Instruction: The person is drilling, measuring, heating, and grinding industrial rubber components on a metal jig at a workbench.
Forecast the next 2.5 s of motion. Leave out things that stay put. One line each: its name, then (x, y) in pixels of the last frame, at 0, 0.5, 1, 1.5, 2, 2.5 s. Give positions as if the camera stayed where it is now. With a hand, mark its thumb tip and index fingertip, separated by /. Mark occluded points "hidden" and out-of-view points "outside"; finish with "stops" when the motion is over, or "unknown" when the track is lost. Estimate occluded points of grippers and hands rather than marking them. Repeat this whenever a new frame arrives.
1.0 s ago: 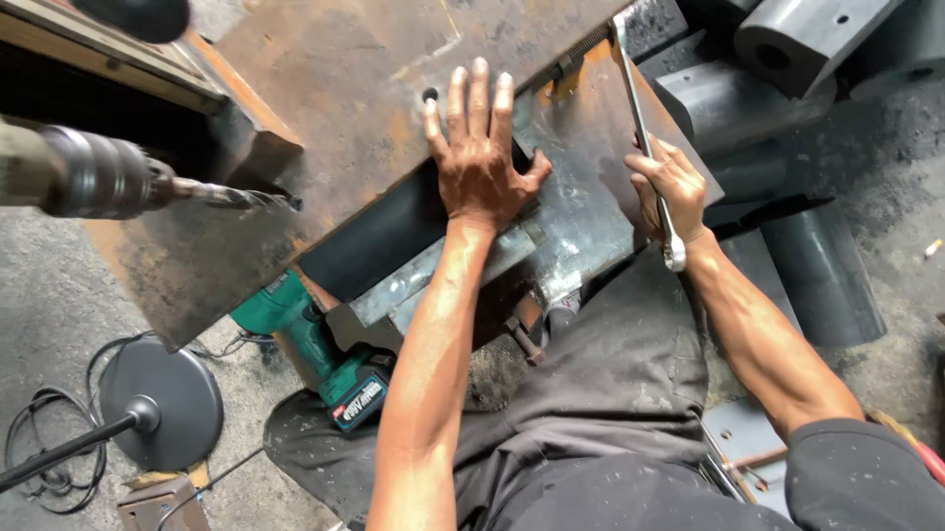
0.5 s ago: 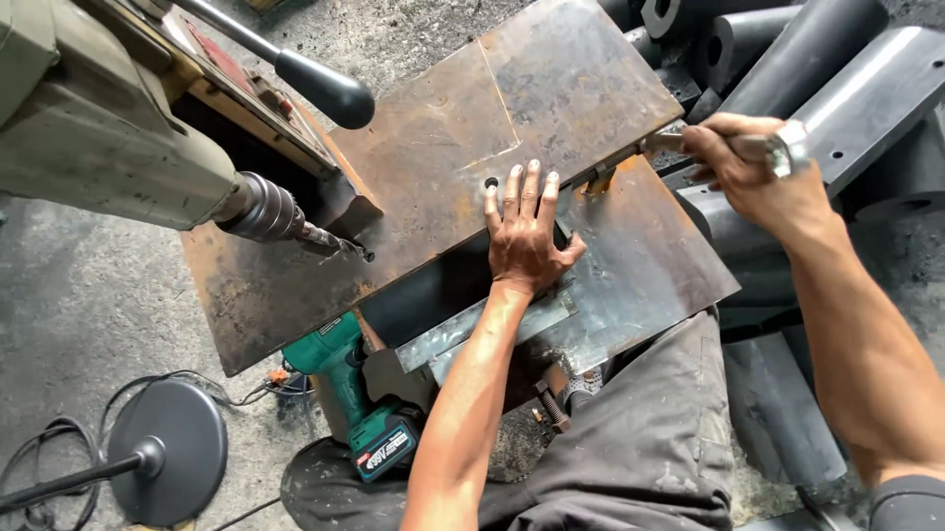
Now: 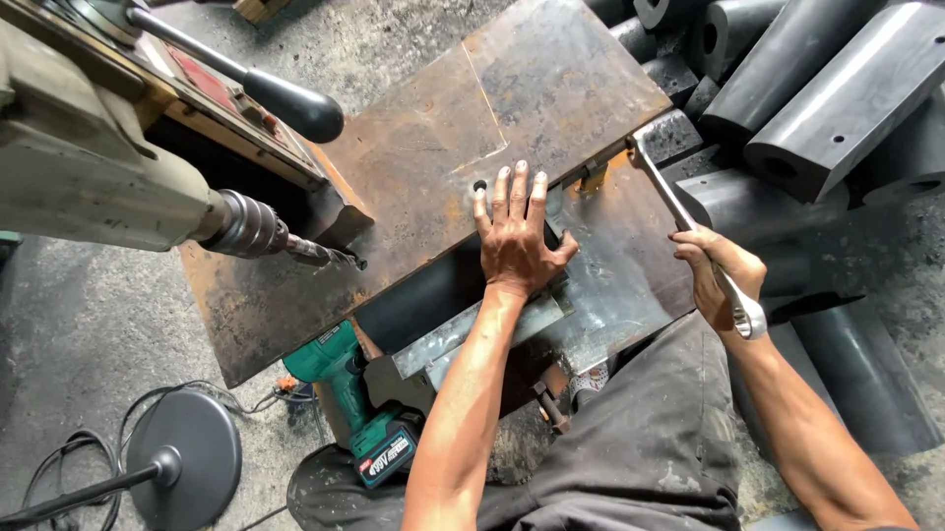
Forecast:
long silver wrench: (694, 236) (688, 235) (665, 232) (708, 162) (699, 221) (655, 231)
right hand: (680, 242)/(677, 234) (677, 249)/(679, 242) (645, 256)/(656, 246) (669, 155)/(670, 167) (678, 216)/(678, 220) (638, 252)/(647, 250)

